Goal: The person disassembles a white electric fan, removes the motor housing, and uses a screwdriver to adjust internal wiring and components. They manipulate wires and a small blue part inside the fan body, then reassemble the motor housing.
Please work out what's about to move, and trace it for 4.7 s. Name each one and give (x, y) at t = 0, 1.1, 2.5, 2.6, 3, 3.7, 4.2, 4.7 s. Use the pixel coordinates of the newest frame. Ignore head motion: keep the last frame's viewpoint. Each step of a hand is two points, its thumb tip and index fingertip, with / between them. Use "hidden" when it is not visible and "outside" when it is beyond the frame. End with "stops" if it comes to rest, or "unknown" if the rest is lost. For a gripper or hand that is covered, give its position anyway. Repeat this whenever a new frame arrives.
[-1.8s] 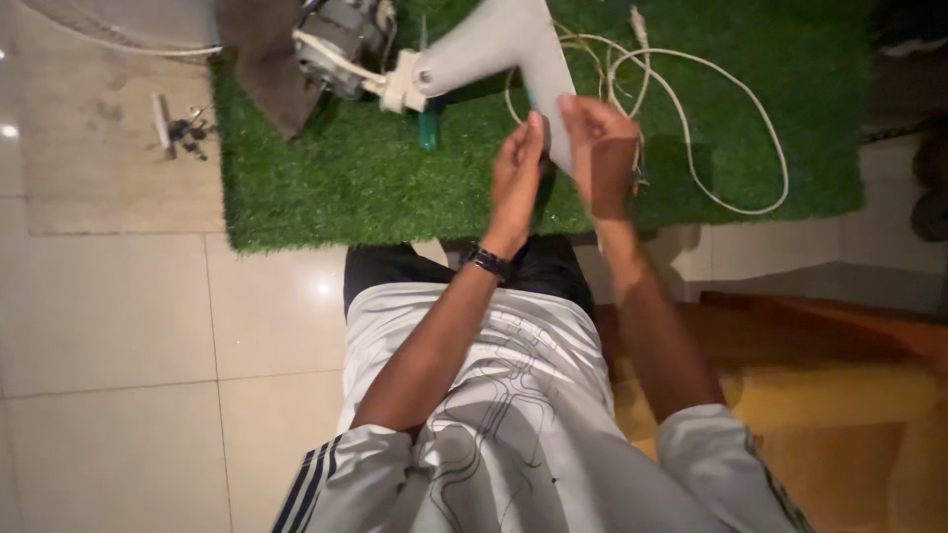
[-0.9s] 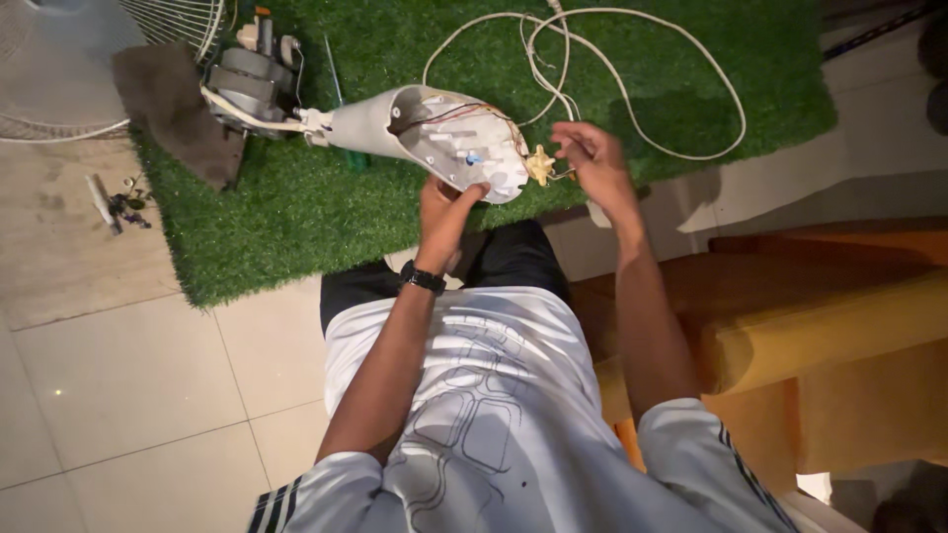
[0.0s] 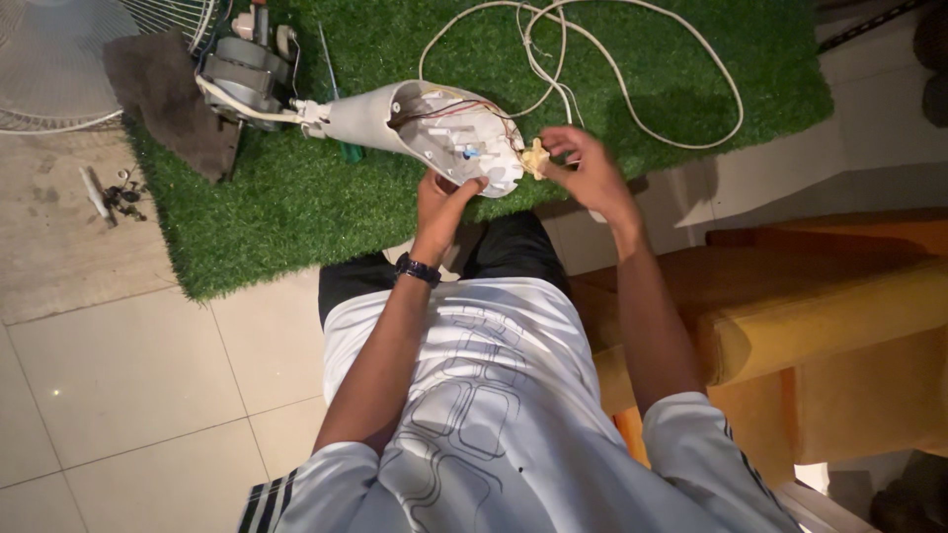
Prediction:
yellow rotary switch with wires: (535, 158) (544, 171) (513, 141) (511, 142) (505, 141) (496, 144) stops
right hand: (540, 171)/(541, 139) (561, 145)/(526, 146) (530, 137)/(514, 138) (530, 137)/(510, 138) (523, 143)/(515, 138) (512, 146)/(503, 139) stops

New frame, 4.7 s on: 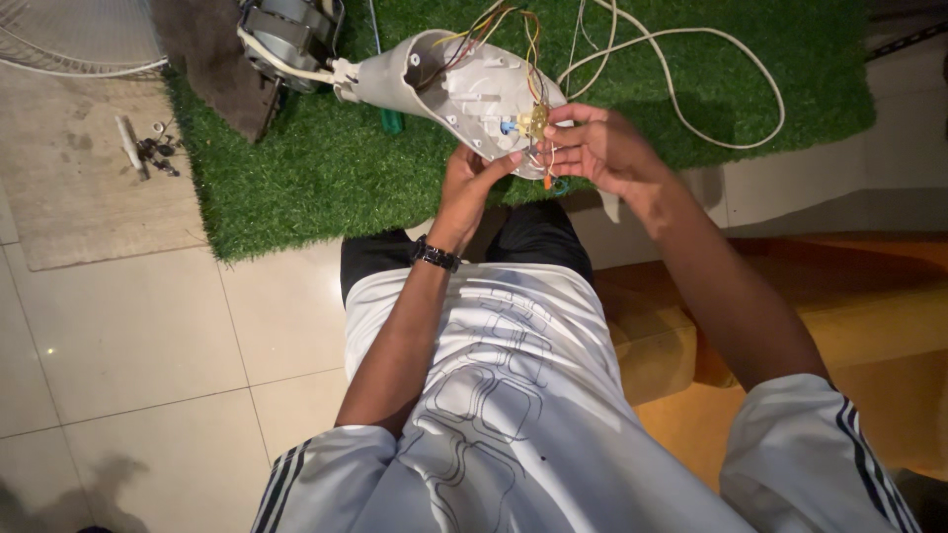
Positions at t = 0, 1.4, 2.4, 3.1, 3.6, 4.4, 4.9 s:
white plastic fan body with motor: (468, 96) (465, 86) (459, 95) (458, 108) (448, 118) stops
yellow rotary switch with wires: (533, 123) (531, 117) (520, 128) (517, 137) (504, 138) stops
left hand: (516, 159)/(505, 130) (516, 156)/(508, 131) (523, 142)/(517, 133) (519, 150)/(515, 146) (511, 151)/(499, 141) (512, 145)/(503, 140) (517, 145)/(510, 140)
right hand: (550, 128)/(543, 123) (544, 121)/(541, 119) (537, 135)/(532, 132) (533, 148)/(531, 137) (524, 145)/(526, 137) stops

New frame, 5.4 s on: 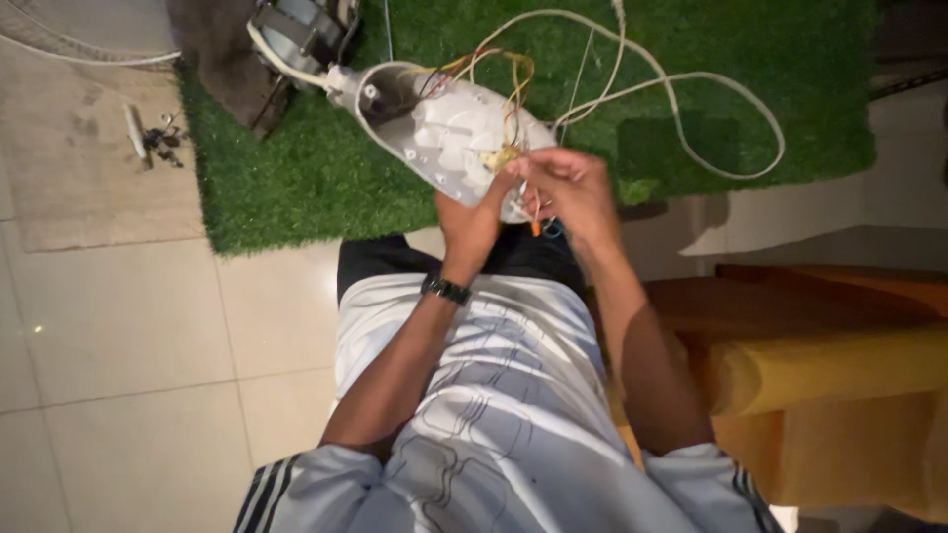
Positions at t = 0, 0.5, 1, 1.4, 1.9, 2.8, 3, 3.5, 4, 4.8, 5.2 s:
white plastic fan body with motor: (444, 133) (391, 179) (382, 159) (391, 145) (386, 132) (382, 129) (382, 125) (387, 129) (392, 128) (384, 135) (391, 132)
yellow rotary switch with wires: (502, 158) (448, 199) (443, 185) (456, 180) (454, 168) (451, 167) (454, 161) (447, 164) (462, 163) stops
green-handled screwdriver: (390, 41) (390, 41) (401, 74) (578, 59) (560, 218) (537, 206) (578, 227) (520, 193) (558, 71) (524, 33) (524, 33)
left hand: (511, 173)/(500, 165) (452, 208)/(431, 183) (443, 198)/(426, 174) (450, 200)/(438, 172) (449, 195)/(442, 173) (447, 188)/(435, 159) (449, 186)/(436, 158) (452, 189)/(438, 154) (438, 172)/(436, 146) (442, 185)/(432, 150) (445, 185)/(434, 150)
right hand: (522, 170)/(518, 168) (486, 66)/(481, 51) (417, 77)/(402, 51) (578, 115)/(586, 97) (549, 222)/(556, 189) (548, 231)/(559, 198) (553, 224)/(565, 208) (534, 218)/(540, 190) (556, 94)/(568, 79) (482, 192)/(479, 164) (480, 190)/(484, 165)

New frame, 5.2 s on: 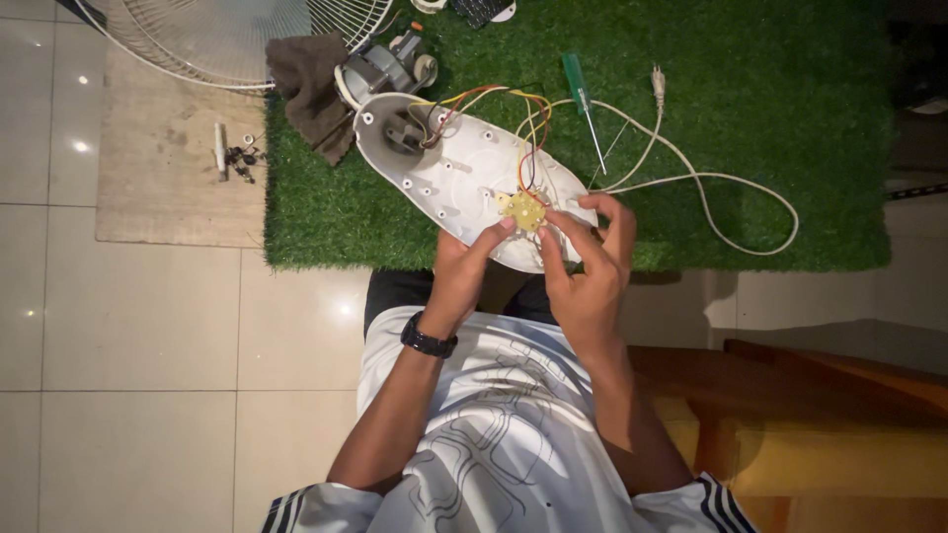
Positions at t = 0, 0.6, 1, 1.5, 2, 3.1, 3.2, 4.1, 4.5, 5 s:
white plastic fan body with motor: (468, 175) (469, 177) (471, 174) (474, 172) (470, 181) (487, 181) (488, 186) (482, 183) (487, 179) (489, 176)
small screw: hidden hidden hidden hidden hidden (321, 157) (420, 170) (514, 217) (516, 212) hidden
left hand: (505, 226)/(498, 194) (506, 224)/(502, 194) (509, 213)/(505, 190) (507, 228)/(510, 202) (230, 212)/(224, 205) (308, 181)/(302, 162) (392, 185)/(394, 166) (504, 215)/(506, 212) (513, 216)/(503, 208) (495, 223)/(507, 207)
right hand: (541, 236)/(549, 214) (545, 236)/(552, 218) (514, 267)/(587, 191) (493, 276)/(579, 170) (502, 281)/(581, 178) (512, 278)/(598, 186) stops

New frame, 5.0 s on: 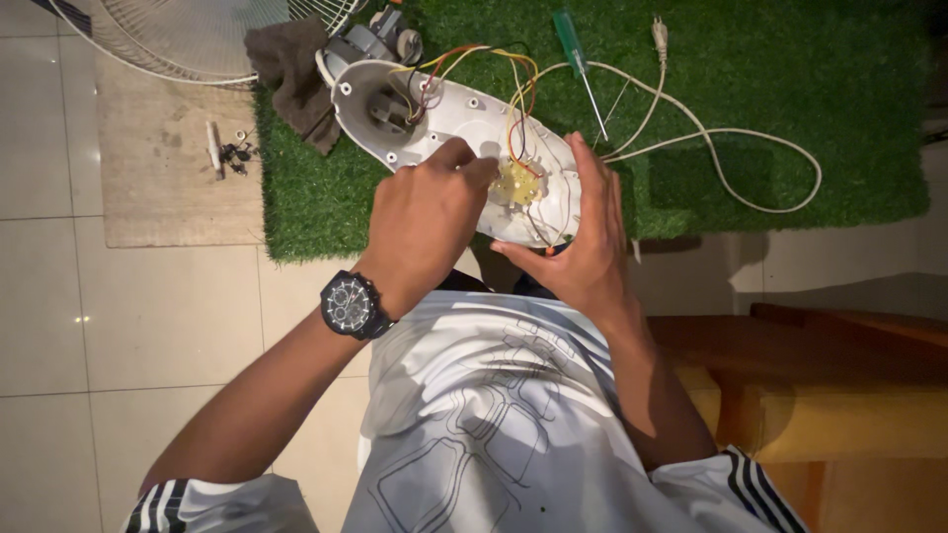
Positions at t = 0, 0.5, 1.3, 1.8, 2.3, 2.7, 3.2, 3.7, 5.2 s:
right hand: (495, 248)/(578, 135) (496, 247)/(579, 135) (498, 246)/(580, 133) (497, 247)/(581, 135) (499, 246)/(582, 134) (499, 246)/(582, 135) (500, 246)/(584, 134) (499, 245)/(583, 134) (563, 61)/(587, 23)

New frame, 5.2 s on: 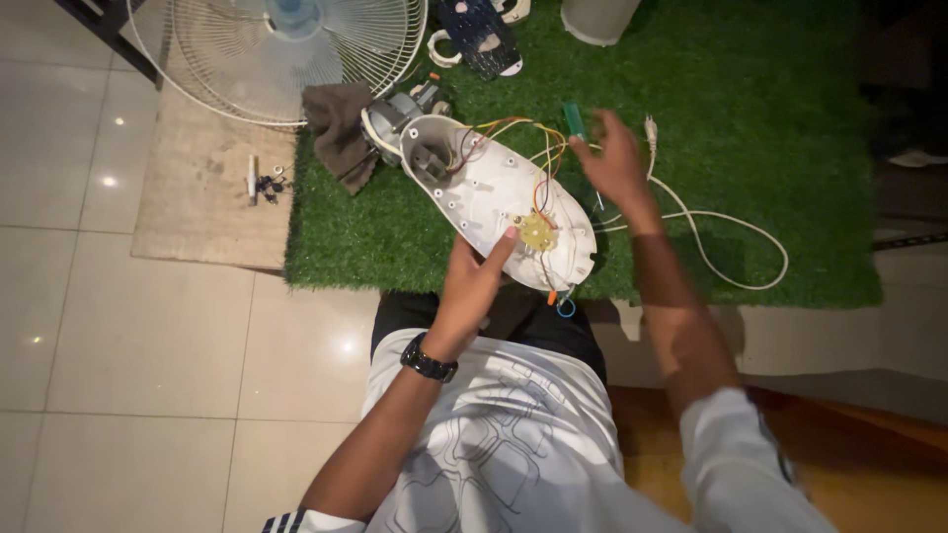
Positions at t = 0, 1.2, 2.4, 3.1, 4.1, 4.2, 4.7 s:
white plastic fan body with motor: (493, 198) (495, 191) (496, 191) (500, 196) (503, 195) (504, 192) (514, 198)
yellow rotary switch with wires: (535, 231) (533, 243) (531, 243) (531, 246) (534, 246) (535, 245) (540, 251)
green-handled screwdriver: (582, 145) (636, 205) (587, 228) (580, 219) (584, 224) (591, 223) (608, 235)
left hand: (507, 234)/(500, 218) (491, 242)/(511, 215) (489, 243)/(513, 218) (489, 242)/(513, 217) (493, 240)/(511, 204) (494, 241)/(512, 203) (503, 247)/(525, 212)
right hand: (574, 142)/(595, 115) (638, 200)/(719, 165) (581, 262)/(611, 220) (577, 254)/(627, 205) (578, 250)/(620, 211) (590, 248)/(635, 207) (626, 265)/(664, 234)

